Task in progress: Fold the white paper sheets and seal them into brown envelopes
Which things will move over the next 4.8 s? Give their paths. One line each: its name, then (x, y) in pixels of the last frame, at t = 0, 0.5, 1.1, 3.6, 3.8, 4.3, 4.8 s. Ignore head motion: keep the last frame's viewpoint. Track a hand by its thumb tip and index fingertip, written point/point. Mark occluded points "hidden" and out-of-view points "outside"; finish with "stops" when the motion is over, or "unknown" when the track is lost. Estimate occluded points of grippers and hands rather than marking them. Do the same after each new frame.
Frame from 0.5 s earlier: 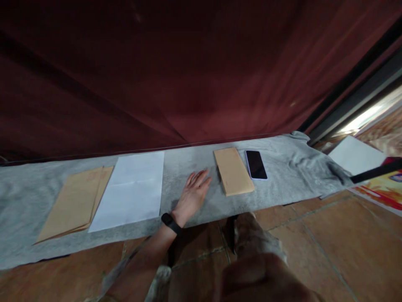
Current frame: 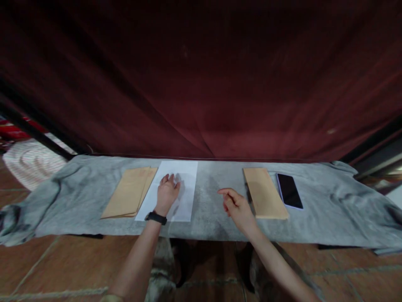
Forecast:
white paper sheet: (172, 188) (172, 188) (174, 189) (216, 195) stops
left hand: (178, 183)/(174, 177) (169, 189)/(164, 186) (169, 190)/(164, 186) unknown
right hand: (223, 196)/(217, 195) (193, 212)/(190, 206) (190, 217)/(189, 203) (226, 202)/(222, 194) (225, 203)/(223, 195) (229, 196)/(226, 187) (224, 198)/(222, 189)

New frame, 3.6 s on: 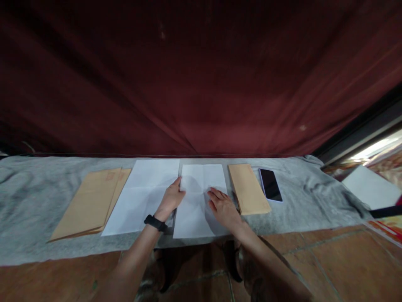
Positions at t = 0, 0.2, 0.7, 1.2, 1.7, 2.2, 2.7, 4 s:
right hand: (211, 203)/(207, 194) (211, 203)/(208, 194) (214, 196)/(211, 186) (209, 198)/(207, 188) (208, 198)/(207, 187) (210, 199)/(209, 187) (210, 198)/(212, 186) (213, 199)/(214, 187)

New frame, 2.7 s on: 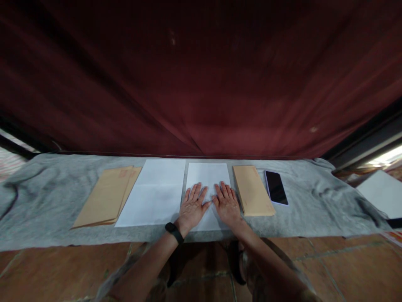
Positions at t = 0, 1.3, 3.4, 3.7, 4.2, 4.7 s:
white paper sheet: (208, 193) (208, 193) (211, 195) (211, 197) (207, 191) (208, 182)
left hand: (208, 203)/(207, 189) (211, 207)/(211, 193) (192, 201)/(193, 194) (187, 201)/(189, 191) (187, 198)/(188, 190) (189, 187)/(183, 194)
right hand: (215, 197)/(216, 186) (218, 199)/(219, 187) (232, 201)/(232, 206) (233, 201)/(234, 187) (233, 199)/(229, 195) (228, 196)/(229, 194)

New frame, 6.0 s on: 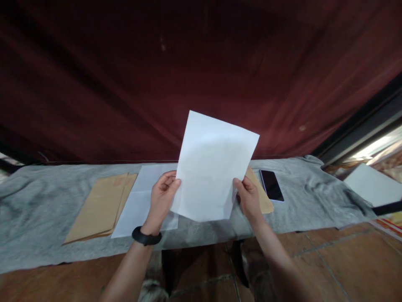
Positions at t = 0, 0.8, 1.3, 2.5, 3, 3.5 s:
white paper sheet: (212, 169) (207, 199) stops
left hand: (179, 180)/(178, 175) (187, 197)/(185, 198) (187, 197)/(184, 194) (205, 206)/(202, 192) (211, 241)/(214, 211) (207, 239)/(215, 211)
right hand: (235, 181)/(230, 179) (231, 197)/(228, 192) (220, 203)/(216, 191) (218, 202)/(218, 190) (222, 203)/(220, 190) (235, 191)/(233, 181)

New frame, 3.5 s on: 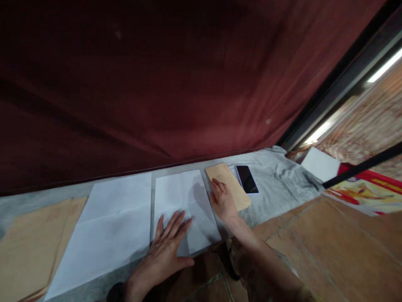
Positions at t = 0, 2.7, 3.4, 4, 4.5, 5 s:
white paper sheet: (183, 208) (183, 208) (183, 208) (182, 211) (180, 209) (176, 200)
right hand: (214, 195)/(210, 184) (245, 198)/(245, 198) (204, 225)/(201, 211) (191, 218)/(188, 205) (201, 210)/(196, 206) (207, 204)/(204, 208)

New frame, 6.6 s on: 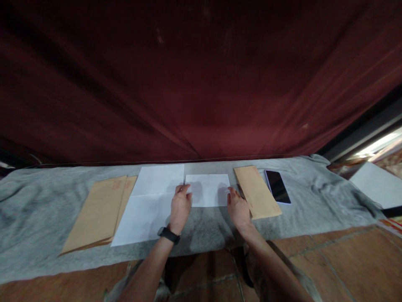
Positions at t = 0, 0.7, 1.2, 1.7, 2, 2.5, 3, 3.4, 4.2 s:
left hand: (188, 194)/(191, 185) (210, 205)/(212, 194) (211, 208)/(213, 195) (205, 206)/(204, 191) (204, 205)/(198, 190) (209, 195)/(210, 183) (206, 191)/(210, 179) (205, 189)/(203, 178) (199, 208)/(206, 199)
right hand: (231, 196)/(229, 189) (232, 197)/(231, 191) (213, 196)/(213, 186) (211, 198)/(211, 187) (215, 199)/(218, 186) (216, 199)/(218, 187) (207, 188)/(207, 179) (214, 188)/(215, 179) (213, 196)/(212, 186)

